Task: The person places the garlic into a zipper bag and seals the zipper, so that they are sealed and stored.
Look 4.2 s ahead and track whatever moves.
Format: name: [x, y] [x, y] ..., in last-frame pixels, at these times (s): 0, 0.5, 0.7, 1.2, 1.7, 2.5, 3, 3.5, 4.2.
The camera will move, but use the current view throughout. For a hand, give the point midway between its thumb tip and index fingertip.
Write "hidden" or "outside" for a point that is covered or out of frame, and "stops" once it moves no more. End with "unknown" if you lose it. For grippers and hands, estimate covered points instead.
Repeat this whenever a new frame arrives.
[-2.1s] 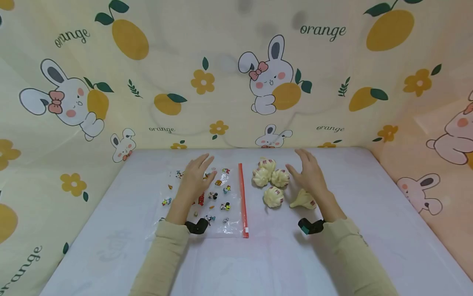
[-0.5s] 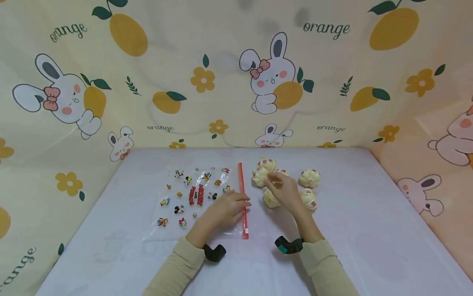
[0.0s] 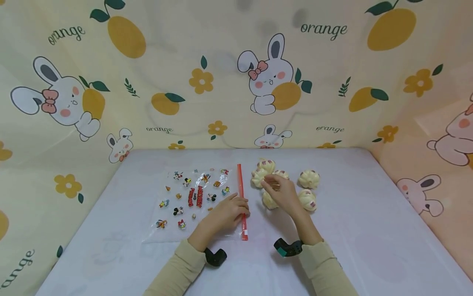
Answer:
clear cartoon-print zipper bag with red zip: [198, 203] [198, 204] [198, 203] [197, 200] [197, 198] [198, 198] [198, 198] [198, 197] [204, 192]
left hand: [251, 215] [250, 213] [249, 211] [246, 204] [243, 201] [246, 194] [244, 190] [234, 180] [227, 174]
right hand: [267, 180] [267, 179] [266, 179] [258, 183] [256, 185] [248, 193] [247, 197] [247, 196] [252, 195]

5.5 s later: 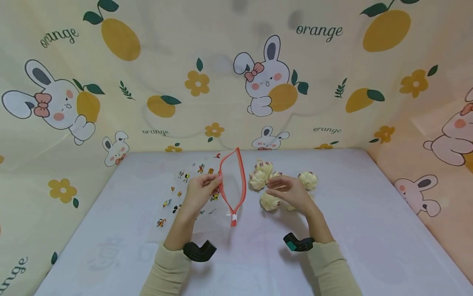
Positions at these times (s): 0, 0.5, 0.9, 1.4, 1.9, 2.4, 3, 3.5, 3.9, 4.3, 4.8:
garlic bulb: [270, 201] [270, 201] [270, 201] [270, 201] [269, 198] [266, 191] [262, 183] [257, 182] [250, 184] [244, 187] [238, 191]
right hand: [272, 187] [275, 193] [275, 196] [275, 198] [275, 196] [273, 190] [270, 181] [265, 179] [259, 182] [252, 185] [247, 189]

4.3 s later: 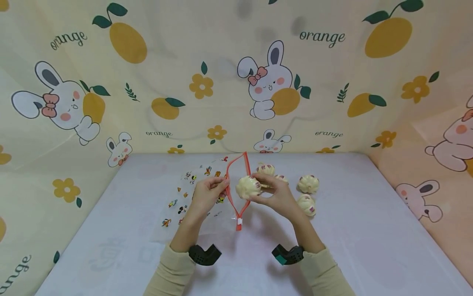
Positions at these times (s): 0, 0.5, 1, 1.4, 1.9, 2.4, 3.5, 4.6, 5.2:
right hand: [255, 187] [249, 191] [249, 192] [257, 190] [277, 190] [296, 191] [307, 197] stops

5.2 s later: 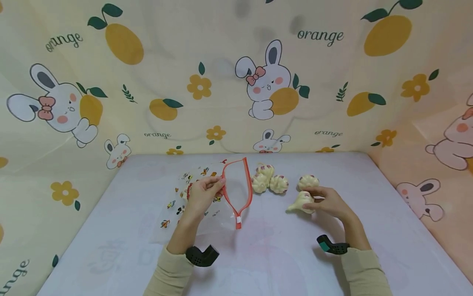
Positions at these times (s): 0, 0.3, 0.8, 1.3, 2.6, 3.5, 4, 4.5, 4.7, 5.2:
garlic bulb: [305, 202] [298, 199] [292, 193] [285, 189] [263, 185] [250, 190] [246, 190] [234, 192] [232, 191] [228, 189]
left hand: [230, 180] [230, 180] [230, 180] [230, 180] [230, 180] [229, 179] [228, 178] [226, 177] [224, 176] [211, 170]
right hand: [307, 198] [301, 194] [296, 190] [290, 186] [268, 182] [254, 187] [250, 187] [255, 185] [262, 182] [289, 173]

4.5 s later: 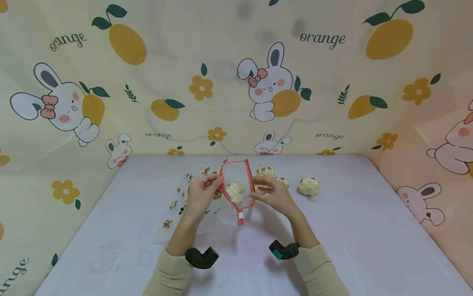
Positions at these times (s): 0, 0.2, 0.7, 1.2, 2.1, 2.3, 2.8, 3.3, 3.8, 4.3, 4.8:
left hand: [227, 178] [224, 177] [212, 171] stops
right hand: [255, 187] [262, 184] [290, 175] [311, 175] [316, 180] [316, 182] [314, 183] [315, 183] [315, 183] [315, 183] [312, 179]

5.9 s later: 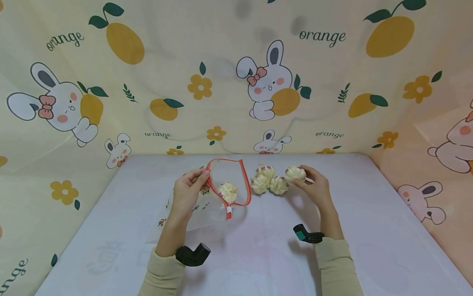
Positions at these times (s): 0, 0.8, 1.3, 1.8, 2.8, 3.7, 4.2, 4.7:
garlic bulb: [296, 175] [290, 172] [285, 173] [281, 173] [267, 178] [254, 185] [248, 190] [234, 195]
right hand: [301, 173] [295, 171] [289, 172] [286, 172] [271, 177] [259, 184] [254, 189] [240, 194]

